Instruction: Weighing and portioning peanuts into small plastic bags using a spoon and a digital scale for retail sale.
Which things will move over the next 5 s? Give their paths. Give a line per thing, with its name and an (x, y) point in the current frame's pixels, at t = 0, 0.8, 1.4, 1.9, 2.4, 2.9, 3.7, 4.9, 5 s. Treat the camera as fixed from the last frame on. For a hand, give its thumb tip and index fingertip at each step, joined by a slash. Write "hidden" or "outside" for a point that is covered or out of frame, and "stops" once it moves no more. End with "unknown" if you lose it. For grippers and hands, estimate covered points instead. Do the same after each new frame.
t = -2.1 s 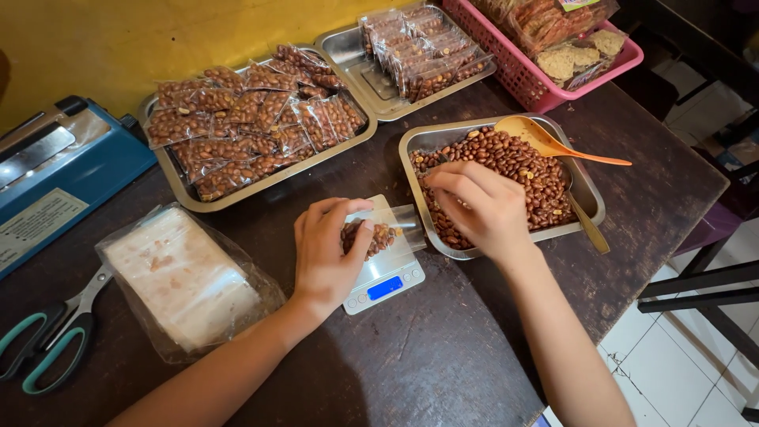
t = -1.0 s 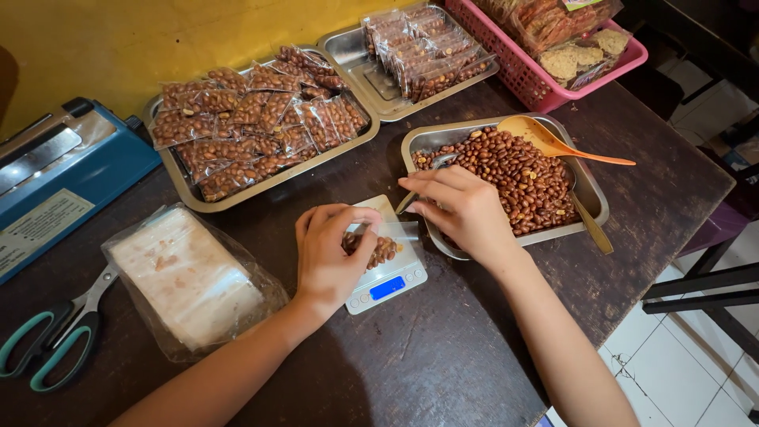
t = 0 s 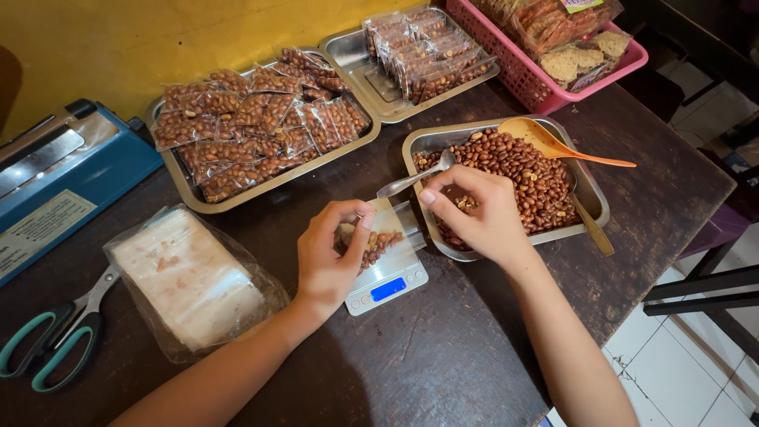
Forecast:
small clear plastic bag of peanuts: (381, 238) (376, 237) (385, 221) (388, 216) (386, 221) (380, 226) (387, 234) (390, 228) (392, 230)
left hand: (366, 219)/(369, 207) (356, 215)/(357, 207) (371, 225)/(377, 215) (365, 220)/(372, 213) (359, 218)/(366, 213) (383, 232)/(367, 205) (364, 223)/(371, 212) (347, 219)/(373, 214) (363, 224)/(371, 212)
right hand: (422, 192)/(424, 193) (400, 214)/(396, 213) (392, 223)/(386, 218) (403, 213)/(404, 207) (400, 218)/(399, 201) (400, 219)/(400, 212) (401, 222)/(402, 216) (423, 208)/(400, 208) (413, 208)/(397, 208)

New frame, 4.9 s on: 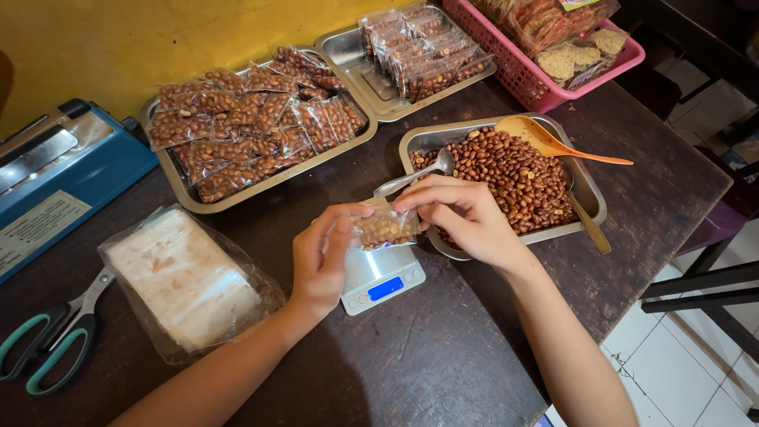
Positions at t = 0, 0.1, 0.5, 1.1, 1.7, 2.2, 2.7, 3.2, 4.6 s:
small clear plastic bag of peanuts: (387, 228) (389, 229) (388, 230) (388, 230) (390, 237) (386, 242) (385, 251) (385, 250) (380, 240)
left hand: (343, 219)/(370, 214) (360, 223)/(368, 212) (364, 224)/(366, 201) (364, 225)/(366, 199) (374, 234)/(378, 211) (377, 233)/(379, 220) (379, 239)/(377, 239) (380, 240)/(376, 238) (363, 224)/(369, 223)
right hand: (420, 207)/(397, 208) (409, 208)/(394, 208) (404, 209)/(398, 196) (407, 211)/(403, 194) (393, 223)/(392, 218) (389, 232)/(385, 232) (383, 242)/(388, 245) (391, 242)/(402, 246) (435, 199)/(433, 205)

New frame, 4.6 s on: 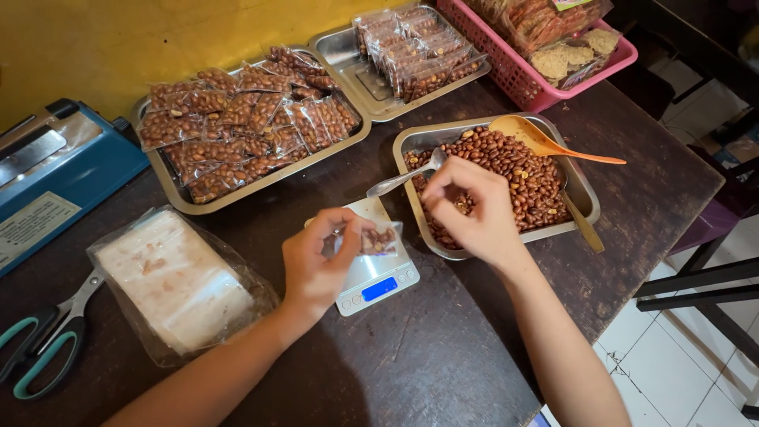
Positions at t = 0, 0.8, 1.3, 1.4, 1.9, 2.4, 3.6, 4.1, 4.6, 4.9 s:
small clear plastic bag of peanuts: (374, 240) (385, 244) (387, 242) (388, 241) (389, 234) (391, 234) (382, 244) (385, 241) stops
left hand: (356, 224)/(363, 222) (380, 241)/(376, 231) (381, 242)/(375, 229) (380, 240)/(374, 228) (376, 237)/(372, 224) (372, 235)/(370, 224) (374, 241)/(370, 235) (372, 239)/(367, 232) (381, 243)/(379, 230) (372, 236)/(374, 228)
right hand: (428, 198)/(426, 204) (388, 231)/(403, 244) (395, 227)/(410, 240) (394, 225)/(409, 239) (400, 221)/(412, 231) (402, 219)/(416, 229) (387, 237)/(396, 244) (397, 229)/(406, 234) (391, 233)/(400, 241) (404, 227)/(412, 233)

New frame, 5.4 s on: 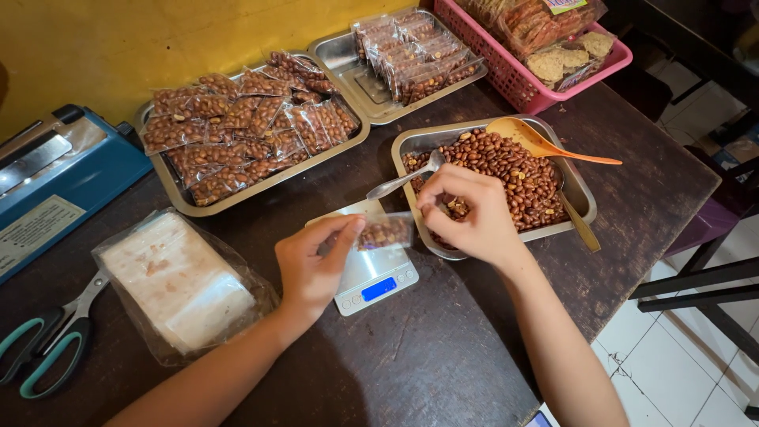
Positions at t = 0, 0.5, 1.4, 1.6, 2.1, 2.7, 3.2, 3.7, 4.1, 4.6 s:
left hand: (359, 223)/(361, 223) (385, 241)/(369, 199) (379, 241)/(373, 240) (376, 242)/(372, 243) (368, 236)/(368, 233) (376, 238)/(371, 230) (376, 239)/(371, 232) (380, 240)/(373, 233) (375, 242)/(367, 237) (378, 243)/(371, 242)
right hand: (423, 205)/(422, 212) (386, 229)/(385, 229) (387, 243)/(383, 219) (386, 241)/(384, 206) (382, 261)/(385, 218) (384, 242)/(385, 216) (385, 243)/(386, 213) (383, 243)/(383, 211) (381, 250)/(385, 215) (391, 246)/(393, 221)

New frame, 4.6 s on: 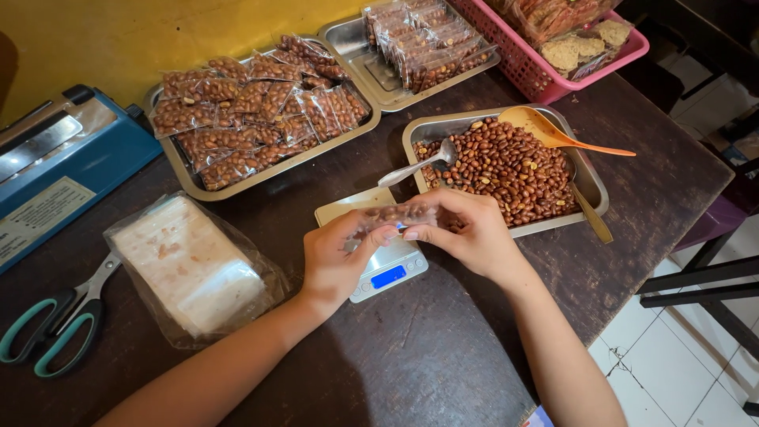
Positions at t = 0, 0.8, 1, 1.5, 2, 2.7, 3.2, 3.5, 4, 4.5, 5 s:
left hand: (390, 230)/(383, 229) (388, 228)/(385, 226) (388, 227)/(383, 226) (392, 232)/(390, 228) (397, 231)/(400, 216) (395, 238)/(395, 221) (396, 238)/(394, 227) (394, 236)/(393, 230) (392, 233)/(393, 223) stops
right hand: (404, 233)/(406, 208) (401, 227)/(404, 199) (400, 228)/(403, 199) (401, 231)/(407, 219) (403, 232)/(411, 223) (406, 232)/(409, 216) stops

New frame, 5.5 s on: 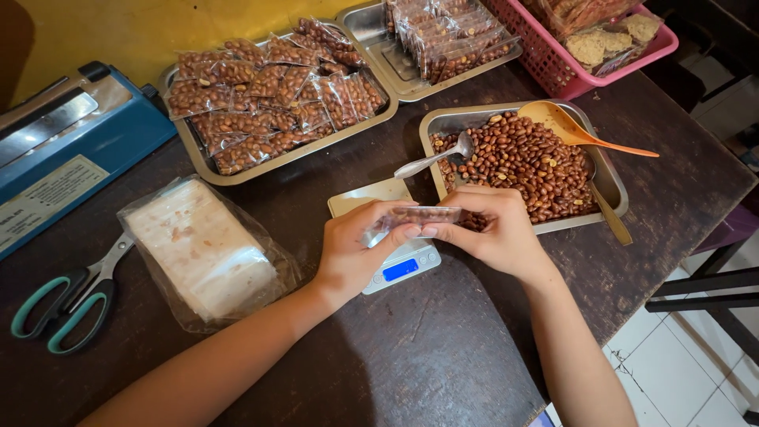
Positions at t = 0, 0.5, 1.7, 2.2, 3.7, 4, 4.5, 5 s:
right hand: (425, 228)/(432, 225) (421, 228)/(430, 228) (423, 234)/(427, 211) (425, 223)/(425, 206) (424, 230)/(424, 197) (426, 232)/(426, 195) (423, 227)/(423, 198) (425, 227)/(426, 210)

